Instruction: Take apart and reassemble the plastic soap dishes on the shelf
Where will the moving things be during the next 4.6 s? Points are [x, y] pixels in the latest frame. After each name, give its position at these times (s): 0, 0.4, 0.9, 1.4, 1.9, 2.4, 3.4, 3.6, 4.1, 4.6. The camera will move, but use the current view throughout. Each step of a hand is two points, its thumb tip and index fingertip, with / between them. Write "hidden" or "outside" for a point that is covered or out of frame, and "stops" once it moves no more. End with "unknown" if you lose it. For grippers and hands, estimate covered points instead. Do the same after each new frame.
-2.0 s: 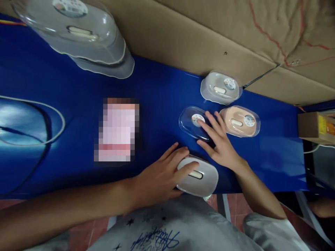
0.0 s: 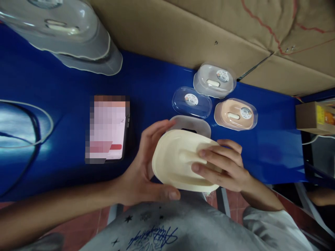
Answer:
clear soap dish lid with sticker: [192, 102] [192, 102] [192, 102] [192, 102] [198, 125] [201, 123] [185, 146] [186, 145] [185, 139] [156, 82]
grey slotted soap dish tray: [191, 125] [191, 131] [188, 136] [174, 134] [179, 152] [181, 151] [179, 143] [179, 142] [181, 139] [156, 89]
cream soap dish base: [186, 160] [154, 116] [160, 136] [175, 134] [180, 152] [182, 151] hidden hidden hidden hidden
left hand: [183, 196]/[175, 128] [133, 102]/[143, 90] [154, 123]/[174, 119] [163, 128]/[168, 118] [175, 137]/[178, 138] [172, 131]/[179, 136] [161, 136]/[180, 131] [160, 134]/[179, 129] [164, 135]/[172, 122] [174, 170]/[191, 156]
right hand: [199, 166]/[187, 175] [195, 150]/[186, 137] [199, 156]/[194, 154] [199, 157]/[195, 132] [195, 138]/[199, 113] [198, 144]/[201, 116] [189, 158]/[181, 164] [190, 162]/[184, 158] [189, 157]/[185, 142] [167, 108]/[161, 76]

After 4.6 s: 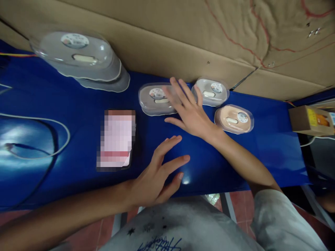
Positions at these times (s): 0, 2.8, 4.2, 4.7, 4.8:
peach slotted soap dish tray: [233, 121] [190, 162] [190, 165] [191, 155] [193, 151]
cream soap dish base: hidden [189, 164] [189, 169] [180, 177] [175, 178]
left hand: [177, 174]/[191, 159] [190, 182]/[186, 152] [191, 191]/[180, 150] [183, 192]/[167, 154] [172, 196]/[166, 166]

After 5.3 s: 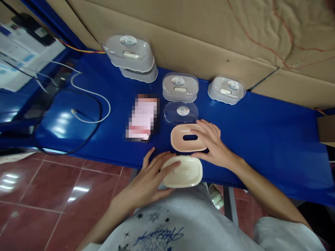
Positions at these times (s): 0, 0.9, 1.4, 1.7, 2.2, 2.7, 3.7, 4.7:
clear soap dish lid with barcode sticker: [181, 112] [181, 112] [181, 112] [181, 112] [191, 124] [192, 145] [197, 143] [195, 141]
peach slotted soap dish tray: [189, 137] [190, 137] [188, 150] [179, 152] [180, 156] [189, 146] hidden [190, 139]
cream soap dish base: [182, 172] [182, 171] [164, 155] [177, 151] [178, 157] hidden hidden hidden
left hand: [171, 182]/[180, 163] [163, 173]/[163, 154] [165, 159]/[167, 142] [166, 153]/[167, 142] [163, 154]/[168, 147] [182, 147]/[182, 135] unknown
right hand: [193, 154]/[192, 133] [200, 171]/[190, 146] [191, 168]/[185, 158] [187, 170]/[176, 153] [194, 137]/[193, 118] [195, 163]/[193, 143] [205, 166]/[204, 144] [198, 154]/[200, 140]

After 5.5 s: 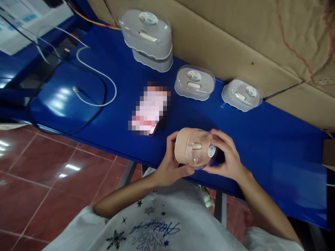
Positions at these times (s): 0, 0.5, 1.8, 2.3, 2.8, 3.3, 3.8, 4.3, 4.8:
clear soap dish lid with barcode sticker: [202, 149] [200, 153] [187, 108] stops
peach slotted soap dish tray: [193, 146] [191, 150] [186, 111] stops
small clear soap dish lid with sticker: [243, 93] [243, 93] [222, 153] [232, 122] [234, 102] stops
small grey scalloped soap dish tray: [241, 97] [241, 97] [218, 156] [207, 164] [205, 157] [223, 137] [232, 127] stops
small cream soap dish base: hidden hidden hidden [208, 164] [205, 157] [206, 155] [209, 153] [209, 149] [218, 157]
left hand: [195, 168]/[184, 135] [194, 177]/[183, 138] [211, 183]/[199, 138] [205, 189]/[206, 157] [209, 184]/[201, 137] [214, 175]/[199, 134] [200, 165]/[199, 132] [188, 160]/[190, 137] [215, 149]/[222, 150]
right hand: [201, 164]/[210, 140] [197, 171]/[207, 140] [212, 168]/[221, 147] [224, 133]/[231, 116] [218, 181]/[211, 134] [219, 154]/[223, 128] [218, 156]/[217, 143] [206, 164]/[206, 158] [237, 141]/[233, 130]

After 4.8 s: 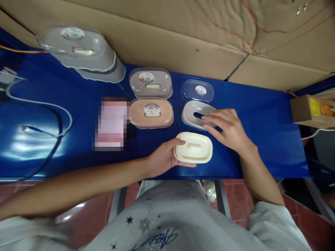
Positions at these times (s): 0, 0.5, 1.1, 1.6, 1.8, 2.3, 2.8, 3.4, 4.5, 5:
clear soap dish lid with barcode sticker: [151, 112] [151, 112] [151, 112] [151, 112] [151, 112] [151, 112] [151, 112] [161, 123] [154, 108] [154, 108]
peach slotted soap dish tray: [151, 114] [151, 114] [151, 114] [151, 114] [151, 114] [151, 114] [151, 114] [164, 127] [163, 145] [167, 157]
cream soap dish base: hidden hidden hidden hidden hidden hidden hidden hidden [159, 146] [162, 158]
small clear soap dish lid with sticker: [198, 91] [198, 91] [198, 91] [204, 108] [197, 127] [189, 135] [200, 87] [201, 84] stops
small grey scalloped soap dish tray: [199, 116] [187, 129] [186, 137] [188, 140] [188, 138] [186, 137] [199, 92] [200, 89] stops
small cream soap dish base: [193, 148] [177, 142] [185, 136] [186, 138] [186, 137] hidden hidden hidden hidden hidden
left hand: [187, 142]/[197, 140] [167, 117]/[187, 123] [175, 124]/[186, 126] [175, 124]/[188, 128] [173, 122]/[189, 128] [170, 123]/[186, 126] [180, 132]/[191, 141] [183, 170]/[190, 169] [154, 164]/[160, 156] [169, 178]/[149, 144]
right hand: [205, 128]/[200, 119] [198, 146]/[187, 133] [197, 142]/[188, 125] [201, 121]/[202, 101] [199, 142]/[193, 117] [190, 153]/[183, 130] [196, 107]/[195, 84] [169, 141]/[159, 117] [164, 168]/[156, 153] [172, 175]/[161, 167]

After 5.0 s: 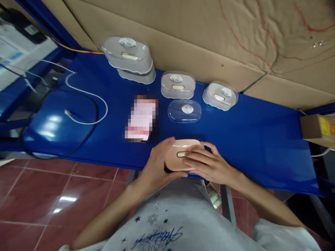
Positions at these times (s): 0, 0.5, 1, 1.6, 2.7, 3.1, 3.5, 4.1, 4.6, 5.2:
clear soap dish lid with barcode sticker: [184, 111] [184, 111] [184, 111] [184, 111] [184, 111] [184, 111] [184, 111] [184, 111] [191, 120] [181, 138]
peach slotted soap dish tray: [184, 155] [186, 154] [188, 156] [185, 131] [178, 153] [177, 148] [181, 146] [179, 143] [184, 146] [180, 140]
cream soap dish base: [183, 155] [186, 153] [187, 168] [184, 167] [175, 165] [177, 147] [180, 144] [179, 141] [183, 146] hidden
left hand: [186, 175]/[175, 139] [181, 171]/[170, 139] [178, 173]/[172, 145] [174, 178]/[175, 170] [154, 151]/[169, 142] [158, 150]/[167, 138] [155, 145]/[174, 134] [162, 141]/[169, 131] [163, 138]/[175, 137] [159, 134]/[178, 130]
right hand: [190, 171]/[182, 162] [194, 169]/[187, 163] [196, 169]/[187, 152] [189, 149]/[183, 135] [192, 166]/[182, 160] [190, 162]/[180, 156] [196, 160]/[185, 155] [195, 157]/[182, 151] [194, 131]/[192, 113] [191, 156]/[186, 133]

